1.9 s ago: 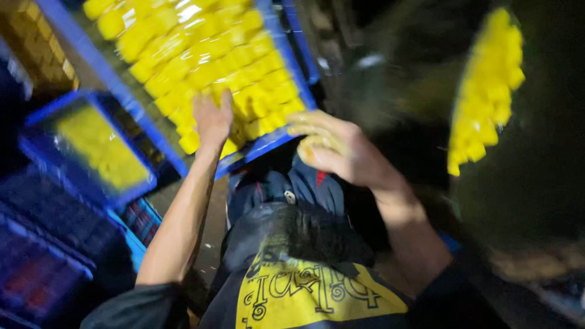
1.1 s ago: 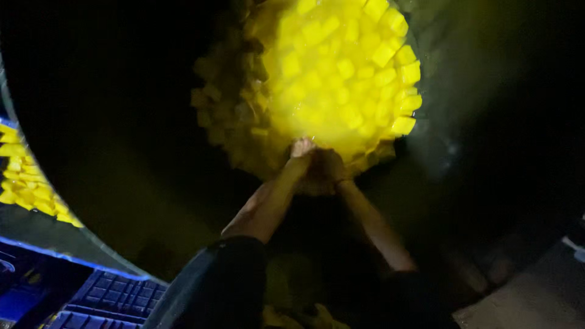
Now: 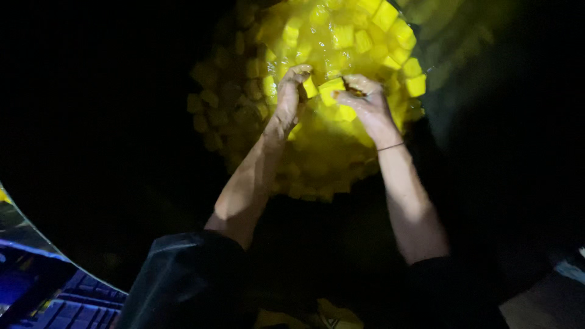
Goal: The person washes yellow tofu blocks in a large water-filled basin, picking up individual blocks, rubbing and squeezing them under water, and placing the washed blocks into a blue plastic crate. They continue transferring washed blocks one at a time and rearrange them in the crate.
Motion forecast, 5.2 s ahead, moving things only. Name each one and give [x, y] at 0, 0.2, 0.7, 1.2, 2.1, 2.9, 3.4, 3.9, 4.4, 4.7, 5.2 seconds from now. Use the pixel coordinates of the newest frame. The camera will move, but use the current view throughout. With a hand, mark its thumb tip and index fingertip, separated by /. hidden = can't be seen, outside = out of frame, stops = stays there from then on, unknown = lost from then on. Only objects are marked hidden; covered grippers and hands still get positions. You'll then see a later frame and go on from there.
handful of yellow tofu blocks: [309, 87] [321, 93] [236, 98] [63, 107] [129, 197] hidden hidden hidden hidden hidden hidden
handful of yellow tofu blocks: hidden hidden hidden hidden hidden hidden hidden hidden [289, 71] [319, 86] [323, 28]
right hand: [323, 91]/[325, 79] [321, 96]/[327, 81] [305, 104]/[310, 100] [283, 145]/[277, 122] [121, 190]/[114, 162] [327, 170]/[333, 140] [311, 144]/[316, 133] [307, 64]/[318, 61] [300, 71]/[304, 48] [319, 85]/[327, 69] [331, 101]/[341, 96]

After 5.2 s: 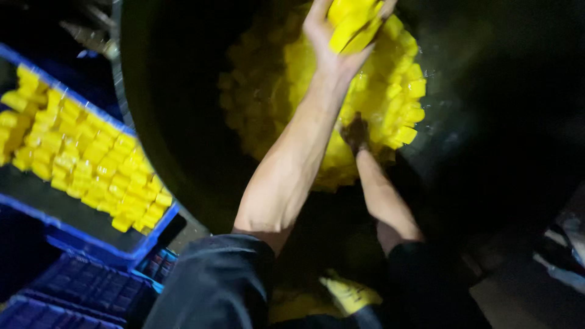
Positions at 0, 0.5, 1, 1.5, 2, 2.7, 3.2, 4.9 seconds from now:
handful of yellow tofu blocks: [354, 23] [134, 59] [145, 193] [139, 198] hidden hidden hidden hidden
yellow tofu block: hidden [264, 146] [145, 190] hidden hidden hidden hidden hidden
left hand: outside [85, 33]/outside [120, 171]/[138, 141] [183, 197]/[158, 194] [126, 119]/[89, 111] [318, 156]/[318, 145] [342, 57]/[339, 43] [46, 40]/outside
right hand: [342, 102]/[349, 101] [272, 164]/[258, 129] [121, 233]/[97, 204] [115, 208]/[113, 180] [181, 263]/[165, 242] [321, 165]/[332, 159] [348, 64]/[352, 45] [299, 136]/[287, 113]

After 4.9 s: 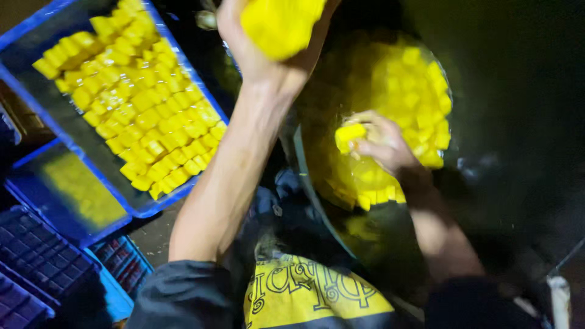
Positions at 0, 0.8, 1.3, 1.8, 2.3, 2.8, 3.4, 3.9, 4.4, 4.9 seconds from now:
handful of yellow tofu blocks: [280, 25] [175, 106] hidden hidden hidden hidden hidden hidden hidden hidden
yellow tofu block: [350, 137] [178, 95] hidden hidden hidden hidden hidden hidden hidden hidden
handful of yellow tofu blocks: hidden hidden hidden hidden hidden hidden [376, 116] [398, 73] [308, 104] [199, 142]
yellow tofu block: hidden hidden hidden hidden hidden hidden hidden hidden [339, 129] [199, 138]
left hand: outside [136, 110]/[169, 91] [186, 109]/[186, 107] unknown
right hand: [355, 149]/[349, 128] [168, 114]/[180, 91] [199, 128]/[202, 109] [380, 177]/[380, 163] [348, 180]/[349, 179] [374, 107]/[381, 99] [375, 112]/[380, 106] [384, 107]/[379, 102] [330, 138]/[328, 117] [176, 169]/[160, 125]

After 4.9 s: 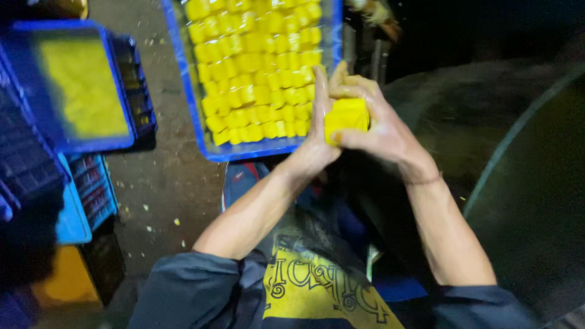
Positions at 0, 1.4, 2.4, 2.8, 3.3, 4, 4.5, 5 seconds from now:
handful of yellow tofu blocks: hidden hidden [421, 148] [431, 161] [488, 137] [491, 23] [366, 114] [273, 45]
yellow tofu block: hidden hidden hidden hidden hidden [428, 166] [371, 112] hidden
left hand: [314, 77]/[348, 68] [404, 194]/[415, 192] [430, 149]/[431, 140] [438, 143]/[441, 145] [495, 125]/[504, 120] [486, 8]/outside [360, 89]/[375, 79] [308, 87]/[293, 68]
right hand: [333, 139]/[333, 90] [386, 202]/[392, 201] [434, 152]/[442, 142] [438, 156]/[441, 152] [442, 158]/[442, 159] [428, 172]/[428, 156] [370, 134]/[396, 95] [298, 51]/[306, 45]

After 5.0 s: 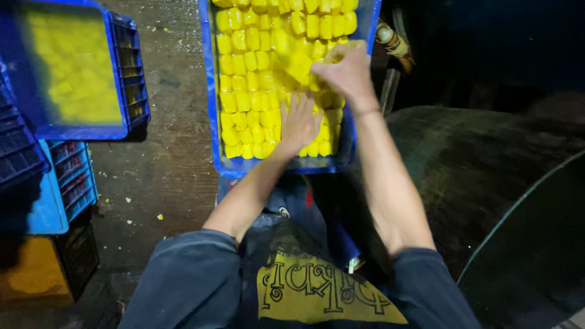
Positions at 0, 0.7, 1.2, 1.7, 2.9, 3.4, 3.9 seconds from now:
left hand: [324, 108]/[310, 88] [261, 39]/[249, 6] [286, 77]/[279, 65] [299, 78]/[290, 73] [391, 106]/[401, 72] [389, 192]/[395, 191] [369, 175]/[375, 172]
right hand: [322, 76]/[329, 70] [279, 70]/[276, 43] [300, 64]/[306, 58] [308, 78]/[316, 62] [406, 232]/[422, 219] [406, 204]/[410, 194] [423, 183]/[418, 175]

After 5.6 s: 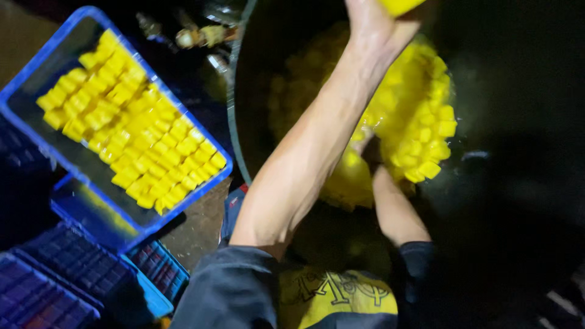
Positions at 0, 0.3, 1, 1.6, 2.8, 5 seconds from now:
yellow tofu block: hidden [329, 126] [116, 147] hidden hidden hidden
right hand: [355, 122]/[361, 112] [328, 140]/[326, 114] [104, 157]/[109, 145] [132, 158]/[140, 140] [337, 149]/[341, 144] [322, 141]/[321, 120]

